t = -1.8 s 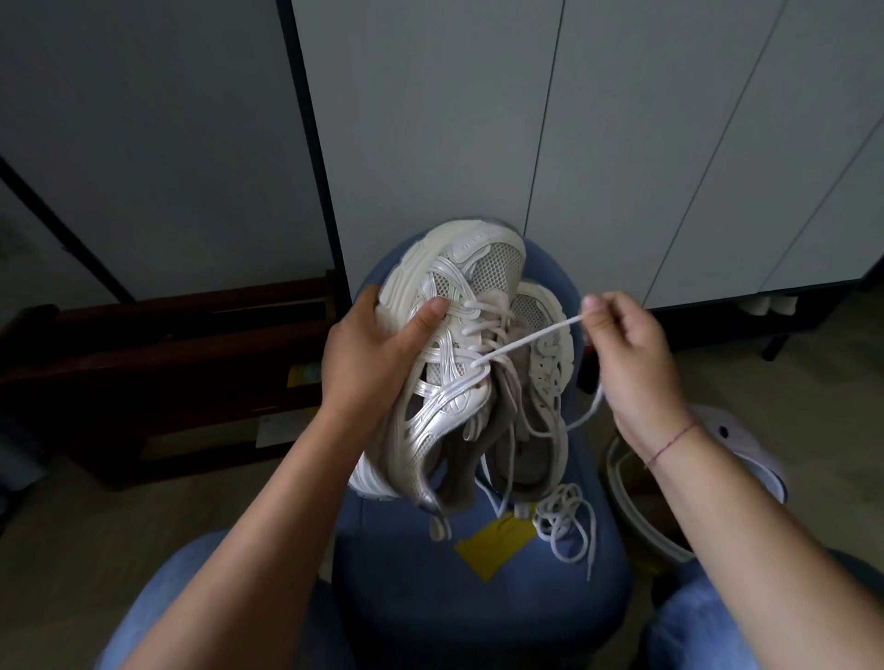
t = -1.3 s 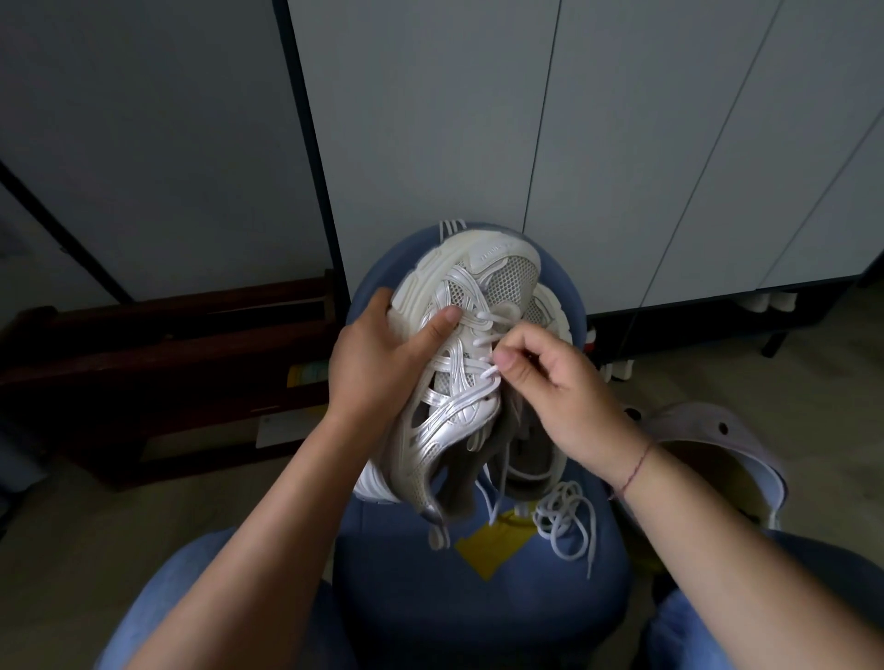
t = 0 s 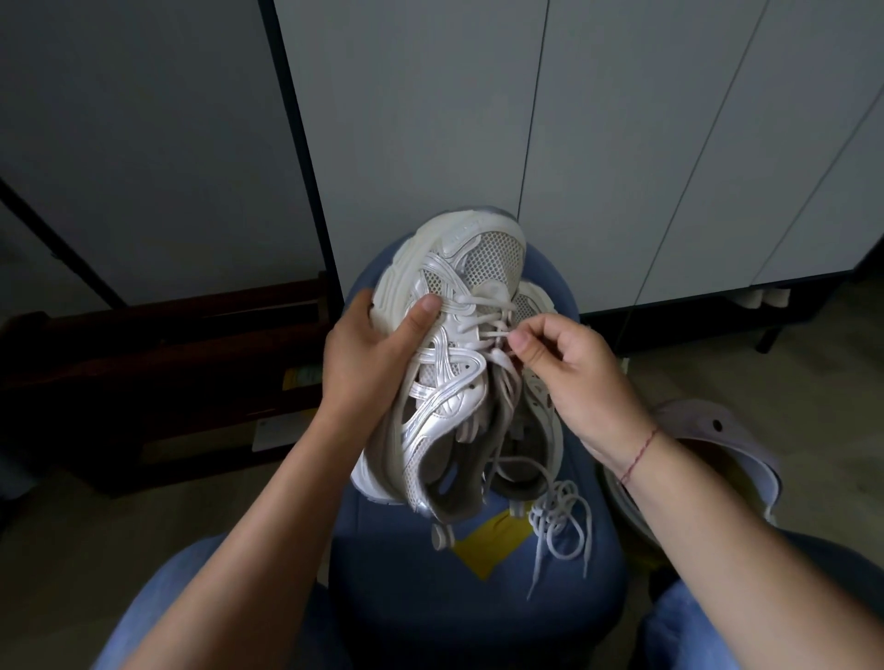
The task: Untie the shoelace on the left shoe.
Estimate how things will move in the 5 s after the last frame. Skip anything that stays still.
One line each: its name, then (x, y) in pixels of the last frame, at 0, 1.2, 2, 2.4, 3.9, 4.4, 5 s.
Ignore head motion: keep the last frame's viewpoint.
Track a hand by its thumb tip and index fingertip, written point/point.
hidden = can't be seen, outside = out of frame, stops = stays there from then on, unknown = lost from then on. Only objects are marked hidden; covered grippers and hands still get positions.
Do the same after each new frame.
white and silver sneaker: (445, 362) (443, 350) (459, 360) (445, 354) (441, 351) (432, 344) (445, 351)
white shoelace: (497, 337) (487, 321) (515, 331) (501, 321) (503, 318) (510, 323) (501, 328)
left hand: (436, 298)/(415, 297) (421, 286)/(410, 287) (440, 297)/(422, 291) (424, 292)/(410, 291) (420, 288)/(404, 286) (412, 284)/(394, 280) (422, 290)/(402, 280)
right hand: (508, 330)/(507, 347) (499, 335)/(495, 324) (560, 305)/(567, 307) (515, 330)/(508, 321) (539, 309)/(519, 315) (605, 279)/(612, 285) (545, 308)/(543, 321)

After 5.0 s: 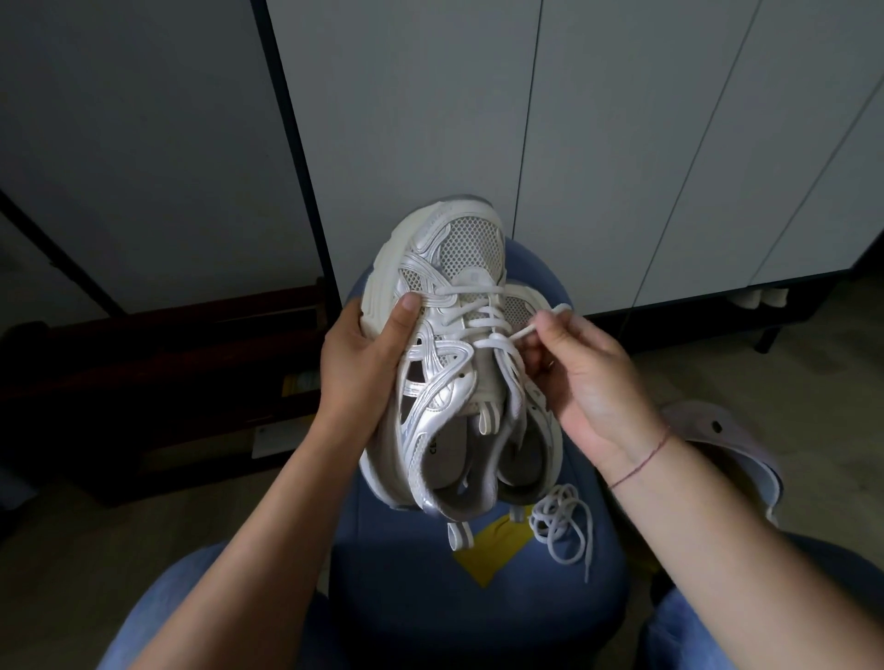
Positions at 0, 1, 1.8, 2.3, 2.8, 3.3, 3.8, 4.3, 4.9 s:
white and silver sneaker: (442, 356) (424, 351) (440, 356) (440, 356) (395, 338) (405, 362) (437, 389) (438, 397) (436, 379)
white shoelace: (497, 333) (506, 330) (498, 334) (487, 331) (461, 327) (449, 330) (476, 360) (475, 371) (487, 354)
left hand: (418, 296)/(398, 286) (405, 291)/(390, 288) (419, 296)/(398, 286) (415, 295)/(393, 285) (372, 280)/(351, 276) (391, 296)/(374, 292) (446, 320)/(416, 312) (454, 321)/(411, 332) (437, 311)/(411, 309)
right hand: (541, 313)/(539, 326) (598, 291)/(600, 303) (535, 322)/(525, 337) (544, 333)/(507, 335) (525, 346)/(520, 359) (492, 351)/(499, 380) (474, 372)/(479, 372) (463, 390)/(479, 393) (505, 343)/(505, 349)

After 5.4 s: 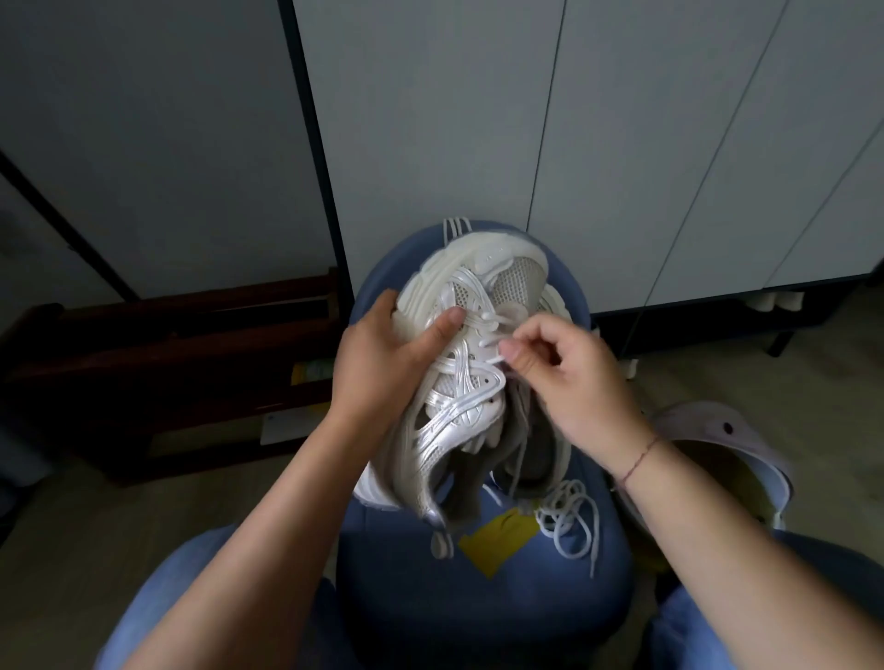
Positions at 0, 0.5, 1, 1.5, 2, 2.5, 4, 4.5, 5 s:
white shoelace: (497, 351) (498, 355) (505, 352) (518, 343) (490, 348) (493, 353) (493, 350) (515, 339) (505, 346)
left hand: (462, 304)/(427, 307) (464, 308)/(425, 302) (449, 303)/(418, 300) (448, 299)/(411, 296) (459, 308)/(423, 298) (453, 306)/(420, 303) (454, 304)/(422, 303) (444, 298)/(426, 294) (451, 298)/(430, 298)
right hand: (501, 335)/(514, 357) (483, 346)/(494, 362) (531, 329)/(518, 337) (586, 290)/(592, 314) (487, 345)/(505, 357) (501, 339)/(507, 347) (488, 350)/(499, 350) (540, 319)/(547, 332) (501, 341)/(518, 342)

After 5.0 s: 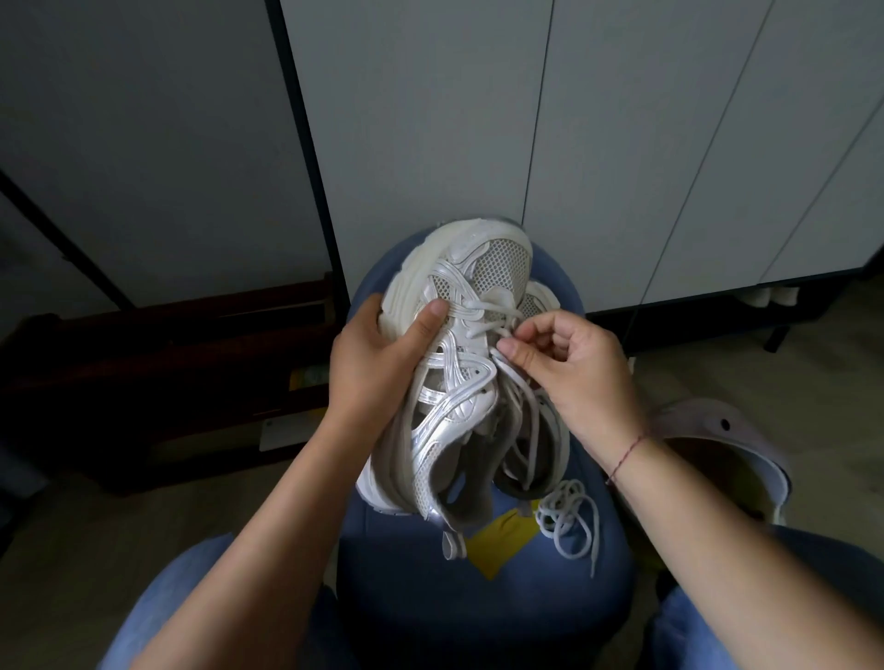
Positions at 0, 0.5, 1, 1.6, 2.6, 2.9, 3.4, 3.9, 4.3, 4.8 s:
white shoelace: (500, 348) (514, 342) (506, 341) (512, 331) (514, 328) (519, 337) (509, 335) (516, 340) (515, 341) (507, 344)
right hand: (496, 343)/(513, 343) (529, 315)/(537, 331) (522, 335)/(516, 335) (559, 302)/(552, 313) (517, 335)/(505, 329) (571, 303)/(578, 316) (521, 325)/(514, 325) (559, 304)/(549, 317) (578, 293)/(576, 311) (522, 325)/(524, 333)

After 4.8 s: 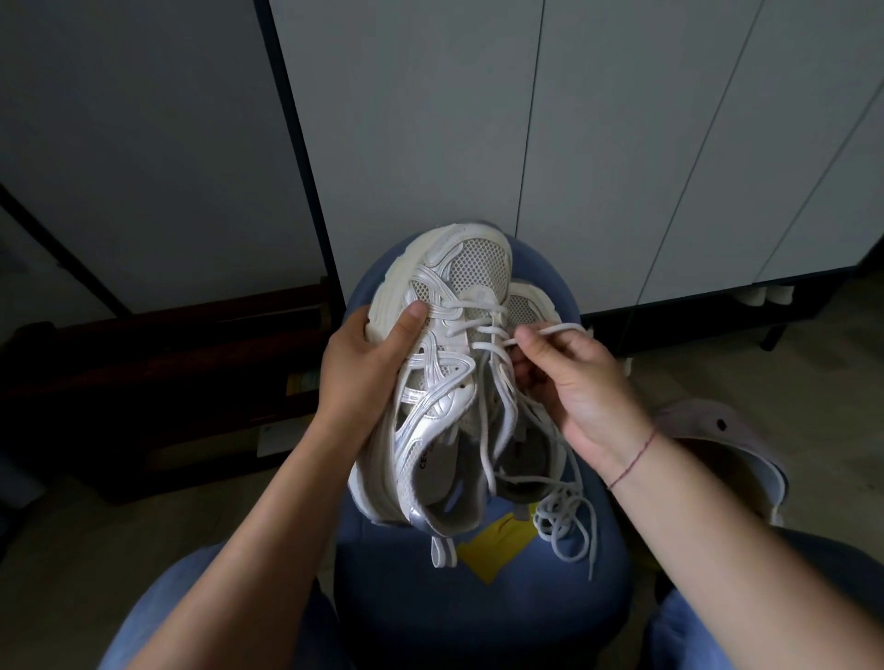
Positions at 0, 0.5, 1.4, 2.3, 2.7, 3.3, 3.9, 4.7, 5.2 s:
white and silver sneaker: (435, 376) (433, 372) (431, 375) (436, 385) (451, 400) (454, 397) (436, 386) (437, 386) (446, 387)
white shoelace: (500, 348) (499, 344) (498, 345) (489, 360) (487, 369) (506, 369) (510, 357) stops
left hand: (425, 306)/(410, 304) (420, 302)/(408, 300) (419, 304)/(405, 301) (437, 315)/(410, 311) (469, 329)/(419, 338) (469, 327)/(426, 332) (445, 314)/(406, 309) (441, 315)/(409, 313) (446, 316)/(417, 316)
right hand: (515, 329)/(517, 337) (527, 323)/(523, 330) (522, 325)/(519, 335) (487, 352)/(490, 348) (469, 376)/(503, 387) (499, 341)/(527, 374) (541, 313)/(546, 335) (544, 309)/(544, 324) (529, 309)/(537, 336)

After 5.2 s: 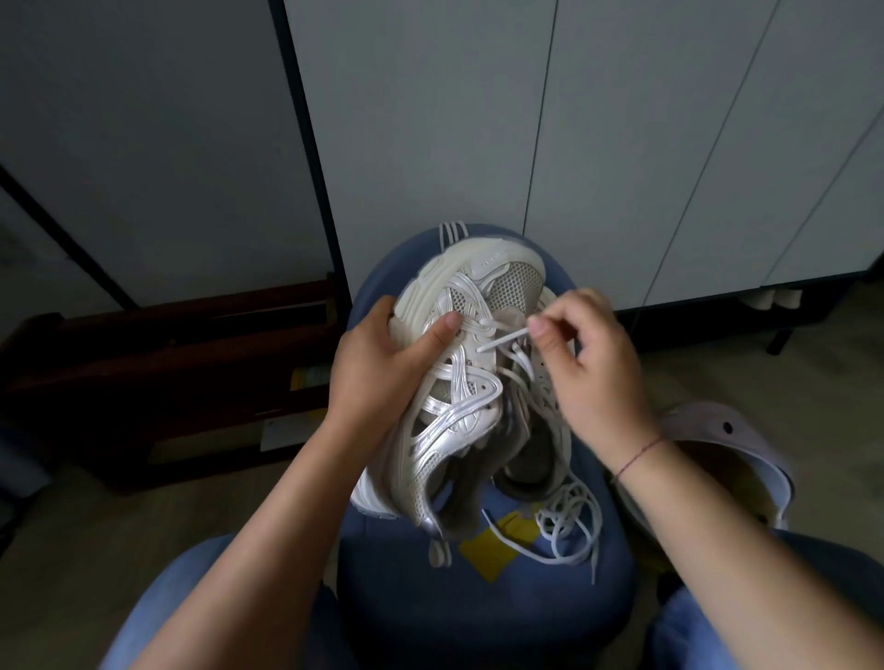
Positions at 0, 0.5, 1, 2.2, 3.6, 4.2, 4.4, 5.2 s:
white and silver sneaker: (453, 384) (451, 389) (436, 373) (458, 396) (448, 382) (457, 388) stops
white shoelace: (514, 354) (498, 361) (513, 350) (491, 360) (518, 357) (529, 352) (529, 364) (526, 371)
left hand: (456, 313)/(425, 312) (461, 316)/(425, 313) (436, 305)/(410, 302) (474, 325)/(429, 336) (447, 309)/(425, 309) (462, 316)/(434, 319) (469, 321)/(423, 322) (471, 321)/(426, 326)
right hand: (539, 307)/(546, 334) (481, 354)/(502, 359) (580, 294)/(582, 315) (485, 350)/(502, 361) (518, 331)/(521, 320) (559, 294)/(574, 319) (537, 316)/(540, 337) (522, 327)/(525, 344)

